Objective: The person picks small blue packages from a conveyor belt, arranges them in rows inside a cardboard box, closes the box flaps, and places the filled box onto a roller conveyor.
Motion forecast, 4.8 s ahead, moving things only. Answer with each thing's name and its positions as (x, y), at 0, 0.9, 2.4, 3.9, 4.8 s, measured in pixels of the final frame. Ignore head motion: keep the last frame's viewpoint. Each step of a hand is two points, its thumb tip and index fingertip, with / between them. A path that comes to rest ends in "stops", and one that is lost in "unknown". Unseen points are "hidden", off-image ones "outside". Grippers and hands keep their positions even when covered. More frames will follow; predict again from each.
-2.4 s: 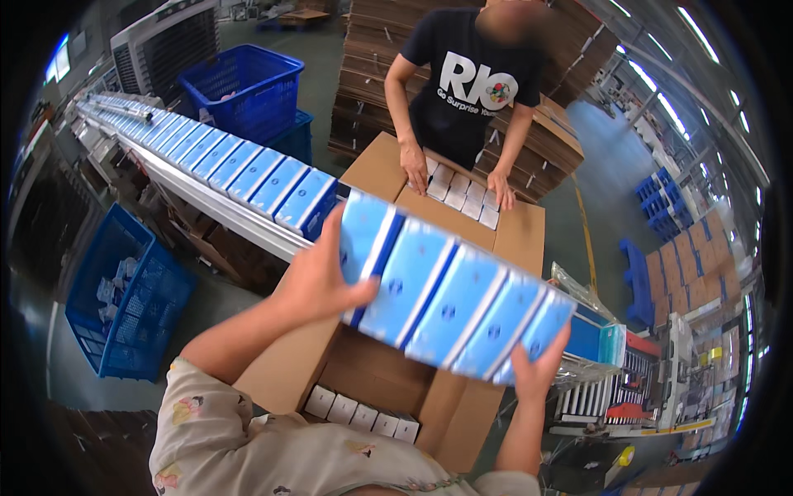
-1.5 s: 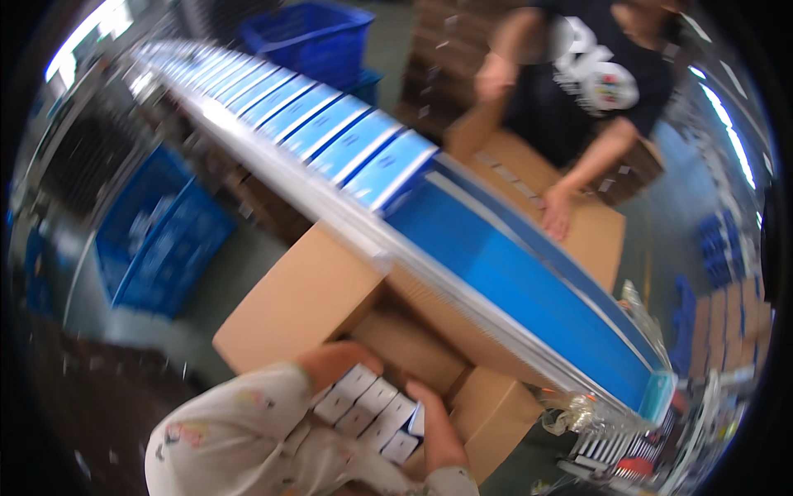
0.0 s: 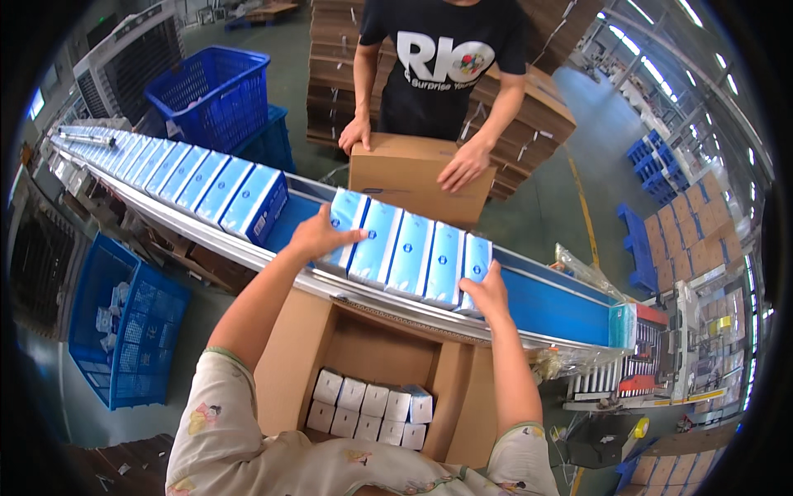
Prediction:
row of five blue tissue packs: (410, 255) (380, 366) (385, 370) stops
row of five blue tissue packs: (216, 185) (216, 185) (369, 236) (389, 346) (395, 341)
row of five blue tissue packs: (145, 161) (145, 161) (145, 161) (145, 161) (303, 215)
left hand: (368, 234)/(331, 212) (354, 352)/(333, 337) (313, 211)/(286, 185) (374, 332)/(371, 319) (259, 201)/(249, 187)
right hand: (463, 280)/(485, 261) (412, 370)/(430, 357) (470, 355)/(476, 335) (400, 344)/(406, 333) (389, 399)/(388, 387)

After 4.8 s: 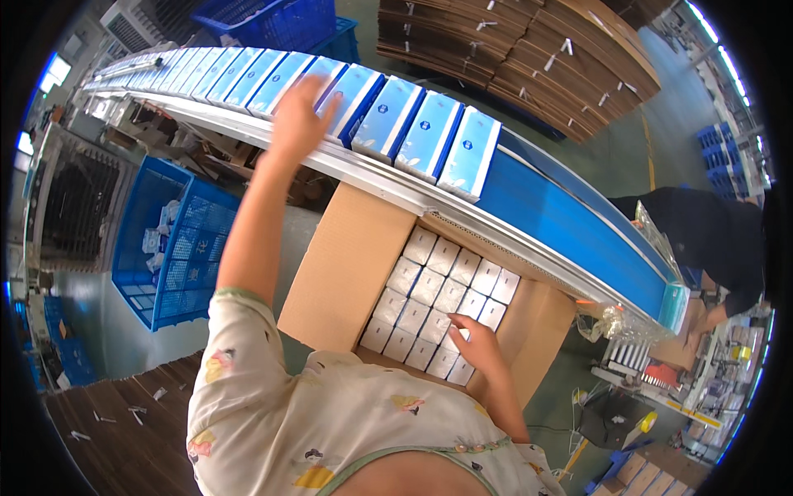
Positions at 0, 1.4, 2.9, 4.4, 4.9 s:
row of five blue tissue packs: (389, 119) (417, 365) stops
row of five blue tissue packs: (232, 76) hidden (490, 165) (441, 337) (441, 337)
row of five blue tissue packs: hidden hidden (252, 79) (275, 89) (360, 114)
left hand: (339, 100)/(325, 87) (391, 337)/(380, 325) (437, 142)/(397, 107) (301, 98)/(287, 82) (302, 86)/(279, 74)
right hand: (453, 330)/(453, 316) (469, 361)/(479, 365) (547, 199)/(568, 187) (483, 315)/(486, 309) (527, 299)/(518, 308)

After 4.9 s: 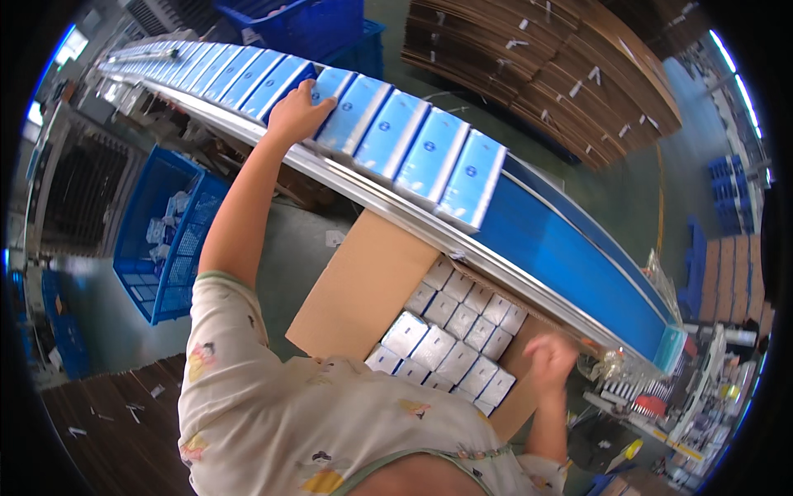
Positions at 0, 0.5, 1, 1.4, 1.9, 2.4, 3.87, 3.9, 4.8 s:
row of five blue tissue packs: (394, 136) (533, 207) (474, 346) (472, 333) stops
row of five blue tissue packs: (239, 76) (239, 76) (239, 76) (239, 76) (239, 76) (351, 108) (494, 323) (495, 322) (500, 327)
left hand: (335, 100)/(310, 81) (490, 176)/(450, 107) (455, 330)/(428, 283) (457, 291)/(439, 287) (307, 109)/(285, 87) (303, 79)/(281, 69) (429, 340)/(469, 298) (433, 338)/(473, 295) (464, 263)/(505, 249)
right hand: (541, 344)/(531, 351) (582, 246)/(593, 237) (506, 365)/(520, 359) (503, 306)/(512, 309) (476, 336)/(481, 319) (507, 350)/(511, 335) (478, 363)/(509, 324) (477, 362)/(506, 321) (434, 436)/(430, 437)

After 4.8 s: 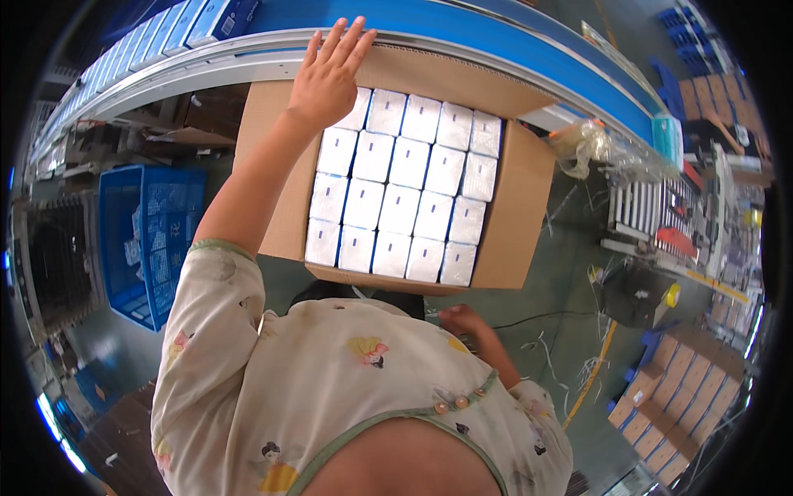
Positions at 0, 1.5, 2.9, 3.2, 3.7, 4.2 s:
brown cardboard box: (404, 186) (375, 188) (459, 216) (442, 220) (395, 210) (563, 267)
left hand: (344, 70)/(372, 33) (294, 153)/(270, 124) (444, 242)/(441, 229) (401, 133)/(381, 132) (369, 112)/(353, 119) (577, 192)/(561, 195)
right hand: (438, 310)/(437, 315) (395, 242)/(424, 218) (480, 225)/(482, 198) (534, 236)/(541, 224) (484, 244)/(467, 238) (611, 311)/(602, 298)

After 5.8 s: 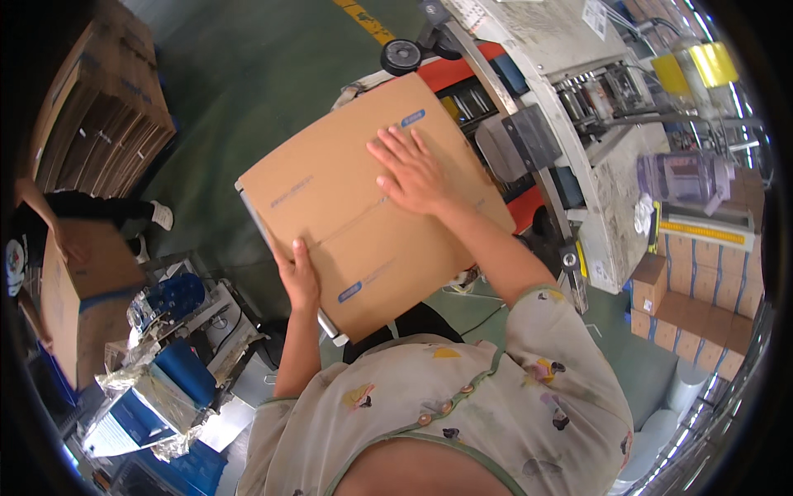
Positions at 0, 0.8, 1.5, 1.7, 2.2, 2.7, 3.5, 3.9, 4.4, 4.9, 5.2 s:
brown cardboard box: (372, 208) (396, 82) (396, 82) (396, 82) (396, 82) (396, 82) (599, 79) (590, 90) (627, 97) (669, 152) (670, 193)
left hand: (298, 238)/(273, 225) (350, 198)/(345, 201) (497, 313)/(489, 314) (534, 311)/(528, 305) (593, 298)/(586, 299) (612, 252)/(608, 253) (616, 119)/(609, 121) (628, 147)/(625, 150) (625, 98)/(621, 93) (665, 101)/(661, 105) (680, 149)/(678, 153)
right hand: (382, 177)/(375, 142) (443, 443)/(441, 443) (556, 387)/(553, 385) (533, 401)/(531, 402) (629, 331)/(626, 330) (649, 255)/(646, 257) (650, 151)/(648, 150) (640, 88)/(634, 87) (645, 87)/(641, 88) (683, 191)/(681, 187) (675, 241)/(673, 235)

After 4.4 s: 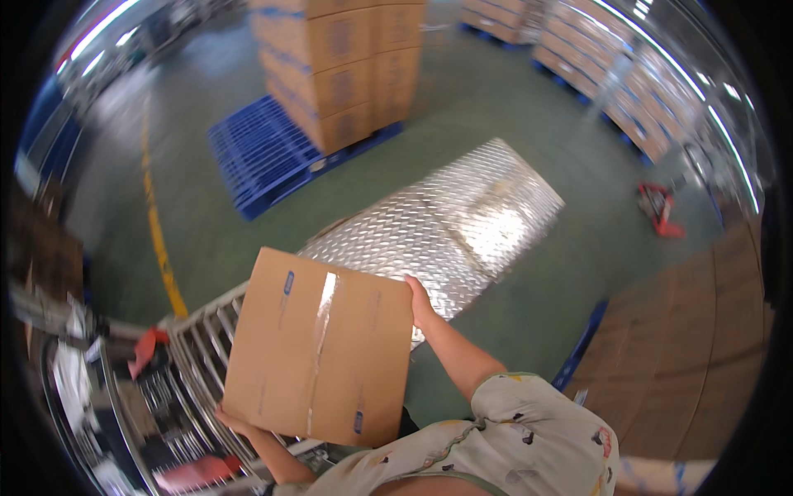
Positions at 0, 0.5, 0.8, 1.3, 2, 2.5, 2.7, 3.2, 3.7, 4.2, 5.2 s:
brown cardboard box: (322, 347) (515, 383) (546, 432) (570, 495) (601, 495) (607, 488) (607, 488) hidden hidden hidden hidden
left hand: (218, 401)/(229, 385) (456, 290)/(458, 300) (574, 339)/(569, 349) (609, 437)/(604, 443) (624, 463)/(617, 464) (614, 467)/(604, 463) outside unknown
right hand: (407, 275)/(396, 284) (583, 420)/(576, 415) outside/(552, 491) outside outside outside outside outside outside unknown

